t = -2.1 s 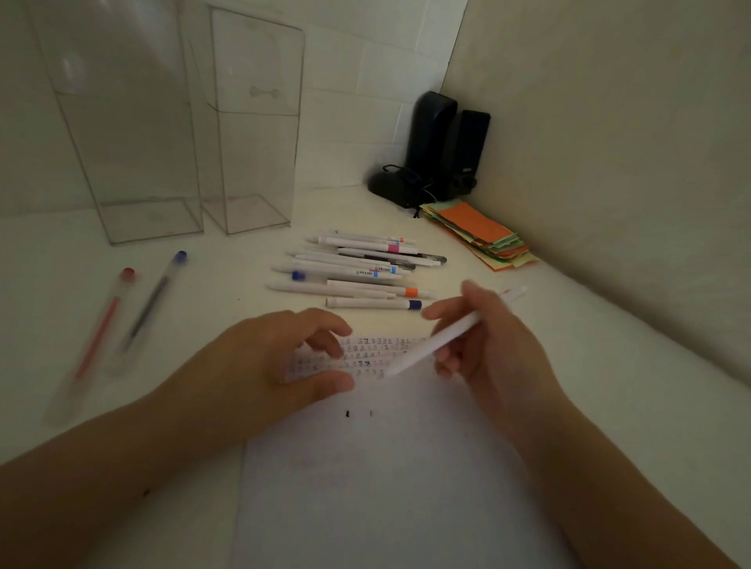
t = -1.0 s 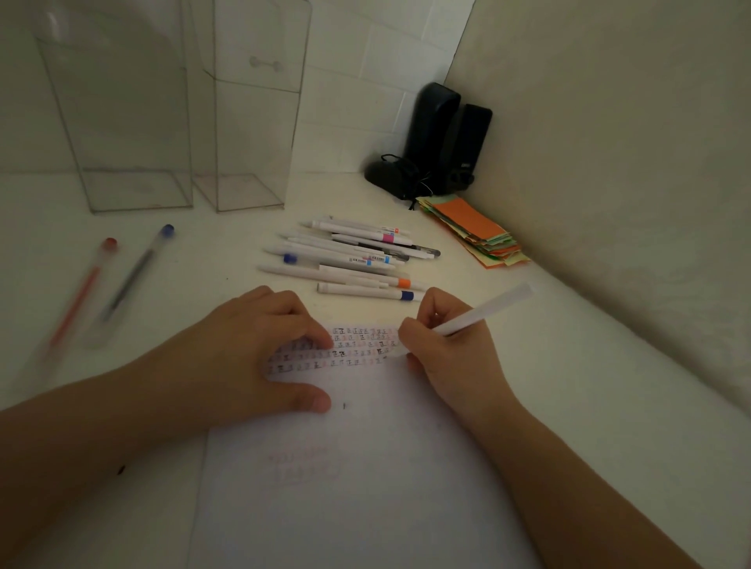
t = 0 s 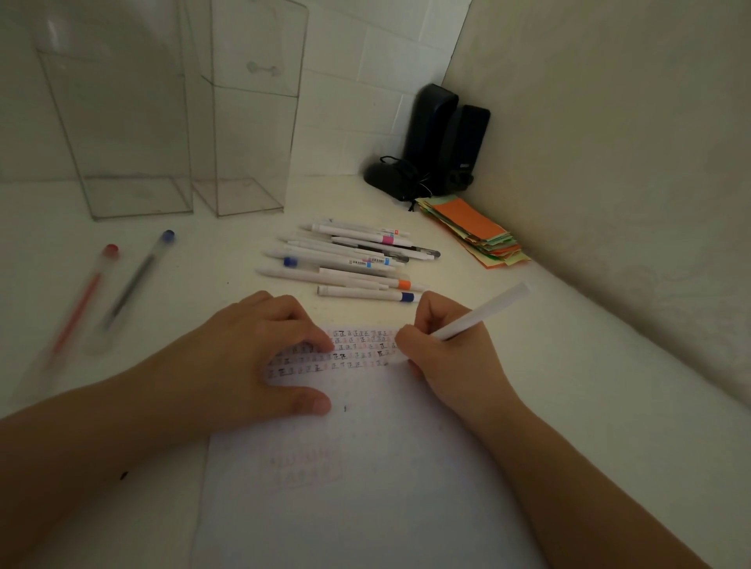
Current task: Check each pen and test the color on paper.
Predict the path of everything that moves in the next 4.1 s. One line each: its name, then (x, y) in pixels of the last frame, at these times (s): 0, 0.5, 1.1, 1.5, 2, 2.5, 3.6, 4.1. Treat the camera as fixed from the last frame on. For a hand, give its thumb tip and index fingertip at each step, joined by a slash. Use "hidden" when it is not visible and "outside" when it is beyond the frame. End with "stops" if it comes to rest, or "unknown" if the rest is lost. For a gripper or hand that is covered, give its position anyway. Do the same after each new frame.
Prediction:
white click pen with red label: (461, 324) (458, 347) (361, 370) (293, 344) (219, 316) (154, 292) stops
white marker with dark blue band: (373, 294) (373, 294) (373, 294) (373, 294) (393, 295) (405, 329) (468, 319) (456, 323)
left hand: (334, 413)/(345, 355) (344, 407)/(362, 329) (376, 444)/(381, 408) (290, 299)/(267, 315) (245, 268)/(231, 290) (343, 349)/(354, 340) (338, 387)/(328, 348) (338, 388)/(324, 356)
right hand: (396, 332)/(417, 344) (398, 301)/(398, 317) (357, 360)/(351, 338) (409, 311)/(407, 271) (410, 299)/(397, 292) (365, 343)/(354, 342) (401, 304)/(414, 323) (394, 326)/(418, 340)

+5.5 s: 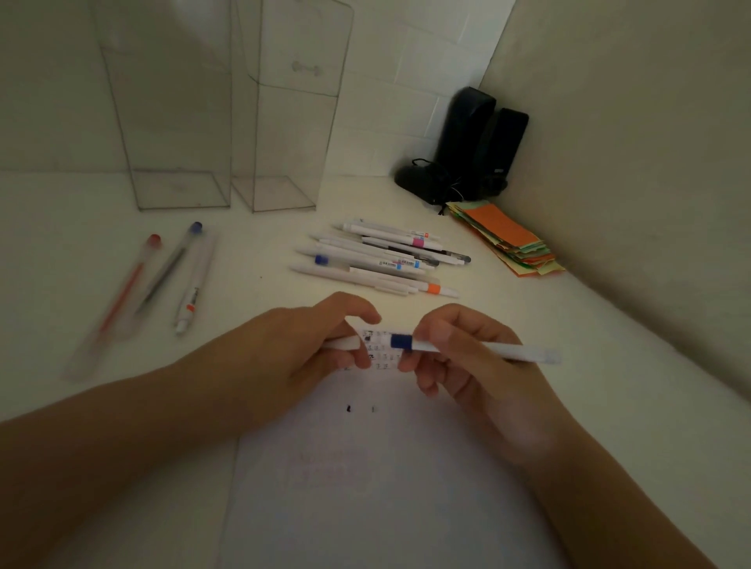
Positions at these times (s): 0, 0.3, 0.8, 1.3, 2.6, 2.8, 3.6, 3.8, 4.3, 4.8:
white marker with dark blue band: (464, 348) (448, 352) (450, 359) (448, 363) hidden hidden hidden hidden hidden hidden
white click pen with red label: (354, 279) (354, 279) (354, 279) (354, 279) (354, 279) (354, 279) (354, 279) (354, 279) (423, 331) (431, 316)
left hand: (363, 354)/(392, 327) (363, 361)/(392, 340) (376, 345)/(351, 357) (386, 371)/(348, 387) outside outside (350, 358)/(363, 340) (344, 361)/(356, 356) (354, 331)/(367, 328) (375, 350)/(373, 348)
right hand: (431, 332)/(415, 348) (434, 324)/(400, 349) (428, 326)/(405, 361) (412, 330)/(406, 362) outside outside (383, 288)/(379, 262) (376, 283)/(372, 269) (431, 305)/(417, 316) (516, 274)/(406, 308)

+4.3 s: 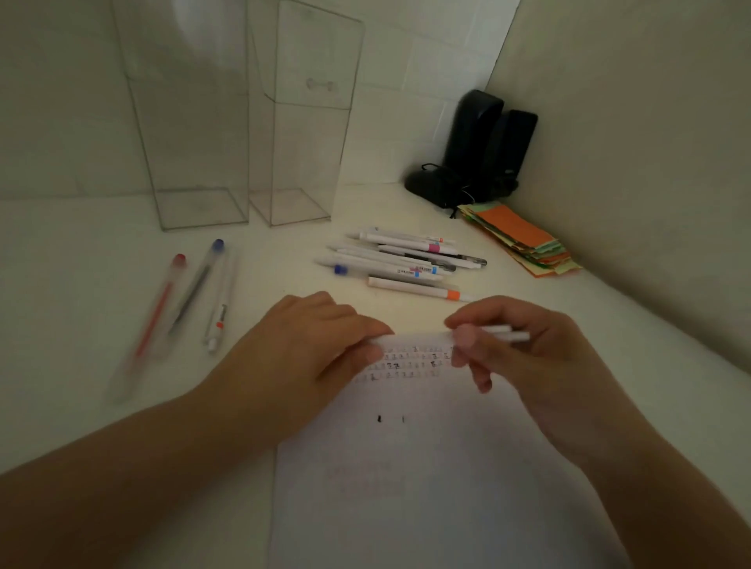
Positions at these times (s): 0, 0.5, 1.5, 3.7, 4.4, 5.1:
white click pen with red label: (444, 338) (452, 323) (526, 329) (425, 369) (320, 337) (230, 310)
white marker with orange band: (422, 290) (422, 290) (422, 290) (422, 290) (420, 304) (477, 368)
left hand: (382, 343)/(392, 339) (405, 362)/(401, 359) (407, 413)/(397, 366) (436, 449)/(457, 398) (274, 284)/(252, 311) (408, 381)/(417, 356)
right hand: (459, 316)/(445, 326) (544, 282)/(436, 320) (446, 339)/(477, 347) (411, 341)/(414, 298) (449, 312)/(449, 279) unknown

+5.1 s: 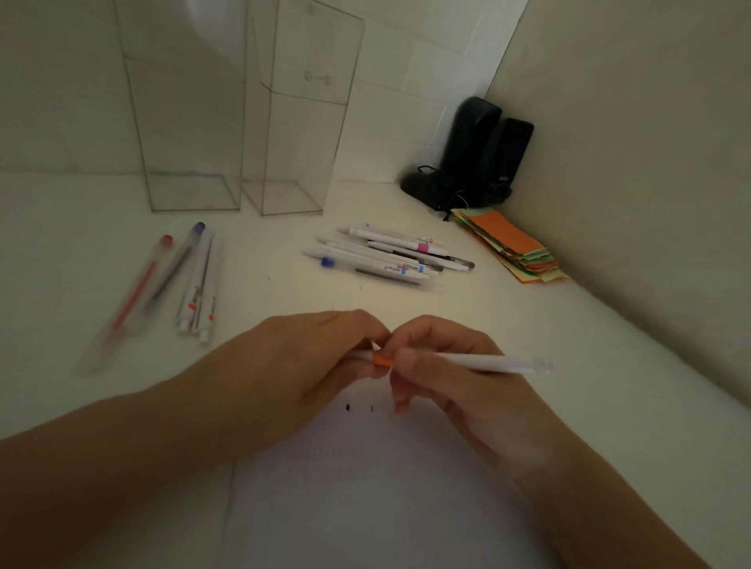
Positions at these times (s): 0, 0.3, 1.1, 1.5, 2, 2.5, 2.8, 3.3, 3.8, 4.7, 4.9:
white marker with orange band: (452, 363) (450, 374) (506, 338) (497, 333) (497, 334) (505, 336) (490, 353) (435, 365) (452, 378) hidden outside
left hand: (381, 369)/(393, 347) (386, 373)/(385, 370) (349, 349)/(357, 368) (346, 350)/(365, 353) (340, 350)/(360, 358) (345, 351)/(358, 355) (377, 370)/(381, 338) (377, 381)/(389, 349) (404, 409)/(412, 385) outside unknown

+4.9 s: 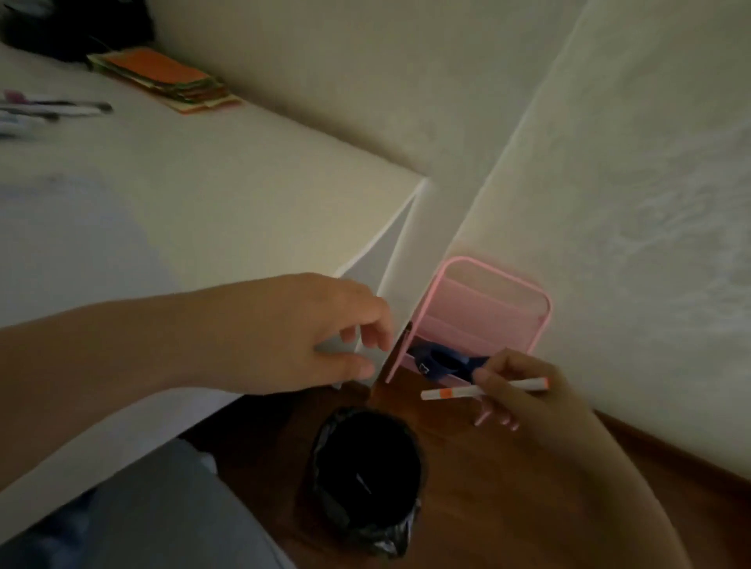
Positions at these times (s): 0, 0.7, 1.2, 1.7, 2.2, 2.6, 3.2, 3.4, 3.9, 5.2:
white marker with orange band: (485, 389) (355, 423) hidden hidden hidden hidden hidden hidden hidden hidden
clear blue gel pen: outside outside outside outside outside outside outside (100, 113) (102, 148) (98, 150)
left hand: (390, 375)/(405, 358) (263, 248)/(276, 254) outside outside outside outside outside outside outside outside
right hand: (474, 379)/(475, 397) (332, 262)/(339, 271) outside outside outside outside outside (23, 107)/(30, 141) (27, 185)/(38, 182) (24, 190)/(35, 185)

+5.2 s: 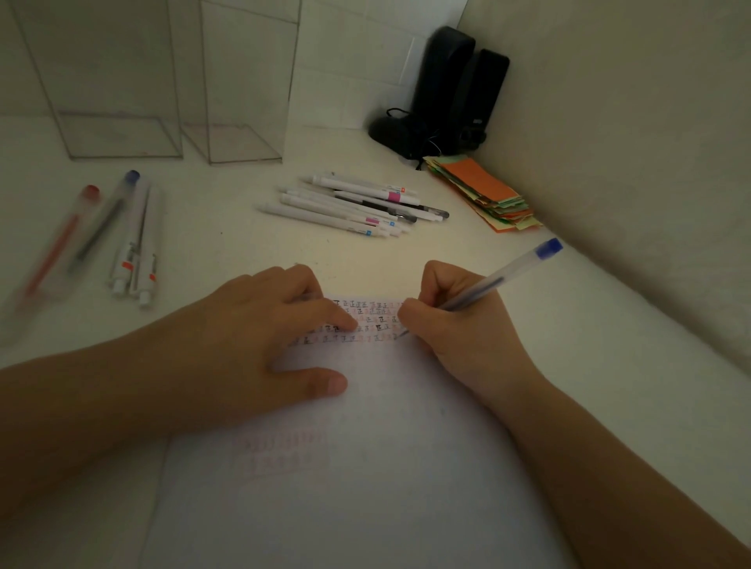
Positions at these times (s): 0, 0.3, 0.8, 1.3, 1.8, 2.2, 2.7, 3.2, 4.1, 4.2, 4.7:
clear blue gel pen: (481, 289) (518, 290) (458, 297) (429, 314) (454, 329) (246, 206) (183, 186) (197, 236) stops
white click pen with light blue label: (324, 222) (324, 222) (324, 222) (324, 222) (324, 222) (324, 222) (324, 222) (354, 233) (417, 302) (416, 304) (480, 263)
left hand: (348, 384)/(362, 332) (342, 363)/(378, 299) (343, 316)/(338, 302) (358, 337)/(349, 320) (367, 337)/(347, 325) (247, 231)/(256, 232) (264, 251)/(254, 256) (346, 220)/(346, 208) (405, 329)/(423, 321) (405, 330)/(421, 322) (374, 287)/(403, 287)
right hand: (399, 305)/(431, 318) (417, 284)/(441, 296) (430, 263)/(389, 299) (396, 283)/(373, 318) (394, 287)/(357, 297) (381, 293)/(378, 269) (418, 263)/(402, 260) (433, 256)/(415, 252) (445, 250)/(438, 202) (445, 248)/(438, 204) (432, 257)/(451, 276)

